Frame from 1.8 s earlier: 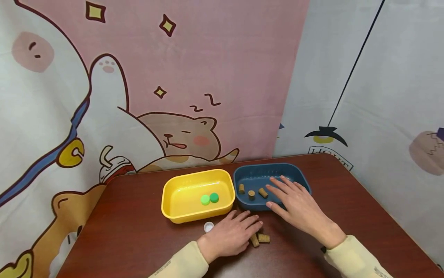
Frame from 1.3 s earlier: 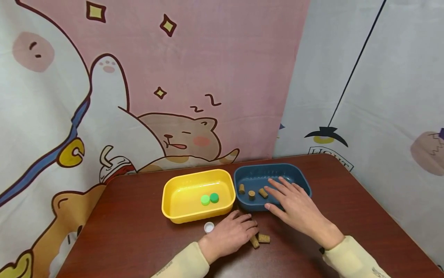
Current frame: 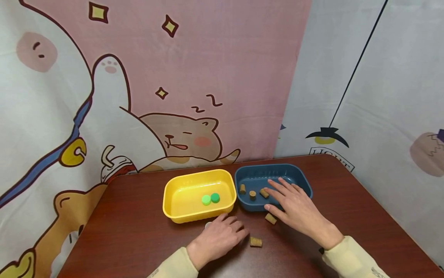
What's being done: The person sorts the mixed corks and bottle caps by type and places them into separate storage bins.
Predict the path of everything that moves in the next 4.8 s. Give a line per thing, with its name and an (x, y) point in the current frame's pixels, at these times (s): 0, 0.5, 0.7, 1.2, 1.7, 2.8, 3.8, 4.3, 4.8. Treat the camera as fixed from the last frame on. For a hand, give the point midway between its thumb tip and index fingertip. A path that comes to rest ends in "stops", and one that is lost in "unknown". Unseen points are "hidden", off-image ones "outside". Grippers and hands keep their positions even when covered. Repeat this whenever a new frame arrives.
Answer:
white bottle cap with printed mark: hidden hidden (232, 236) (232, 236) hidden (195, 198) (193, 193) stops
left hand: (249, 236) (245, 237) (245, 236) (240, 236) (235, 236) (201, 195) (200, 195) (205, 195) (217, 212)

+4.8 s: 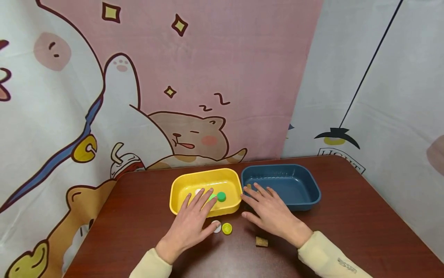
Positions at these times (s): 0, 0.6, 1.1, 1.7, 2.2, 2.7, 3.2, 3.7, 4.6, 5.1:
yellow bottle cap: (227, 229) (227, 229) (227, 229) (228, 236) (223, 235) (202, 210) (194, 198) stops
left hand: (223, 211) (240, 236) (243, 241) (232, 237) (229, 238) (210, 213) (200, 199) (196, 195) (207, 194) (216, 207)
right hand: (247, 206) (253, 205) (255, 206) (254, 207) (249, 209) (244, 212) (240, 199) stops

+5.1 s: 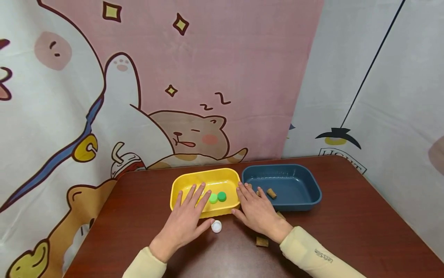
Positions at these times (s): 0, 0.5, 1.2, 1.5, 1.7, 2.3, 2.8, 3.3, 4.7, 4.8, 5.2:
plain white bottle cap: (216, 226) (216, 226) (216, 226) (215, 230) (214, 232) (215, 239) (208, 223) (203, 198) (205, 201) stops
left hand: (217, 207) (228, 230) (231, 240) (229, 241) (226, 241) (222, 240) (215, 224) (209, 198) (203, 196) (203, 198) (202, 203)

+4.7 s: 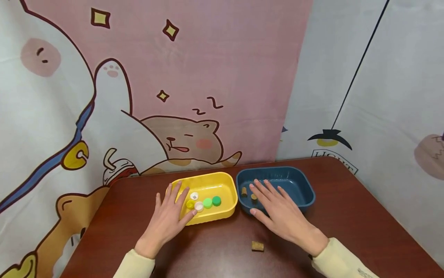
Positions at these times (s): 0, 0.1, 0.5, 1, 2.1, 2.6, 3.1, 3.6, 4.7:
brown cork: (257, 246) (257, 246) (257, 246) (257, 246) (268, 225) (283, 194) (279, 181) (271, 182) (269, 189)
left hand: (197, 201) (197, 203) (196, 207) (195, 209) (243, 212) (253, 215) stops
right hand: (255, 200) (254, 206) (250, 236) (256, 249) (272, 228) (287, 197) (283, 182) (275, 182) (275, 187)

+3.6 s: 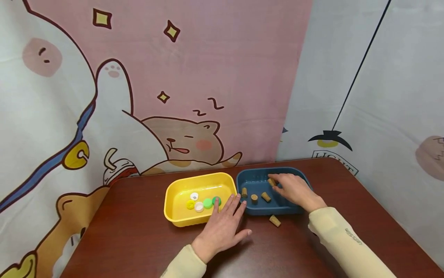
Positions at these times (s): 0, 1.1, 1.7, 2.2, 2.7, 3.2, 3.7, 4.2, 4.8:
brown cork: (275, 221) (275, 221) (275, 221) (273, 222) (272, 226) (275, 231) (279, 210) (277, 187) hidden
right hand: (276, 183) (275, 189) (281, 223) (279, 229) (274, 229) (280, 233) (284, 212) (283, 190) unknown

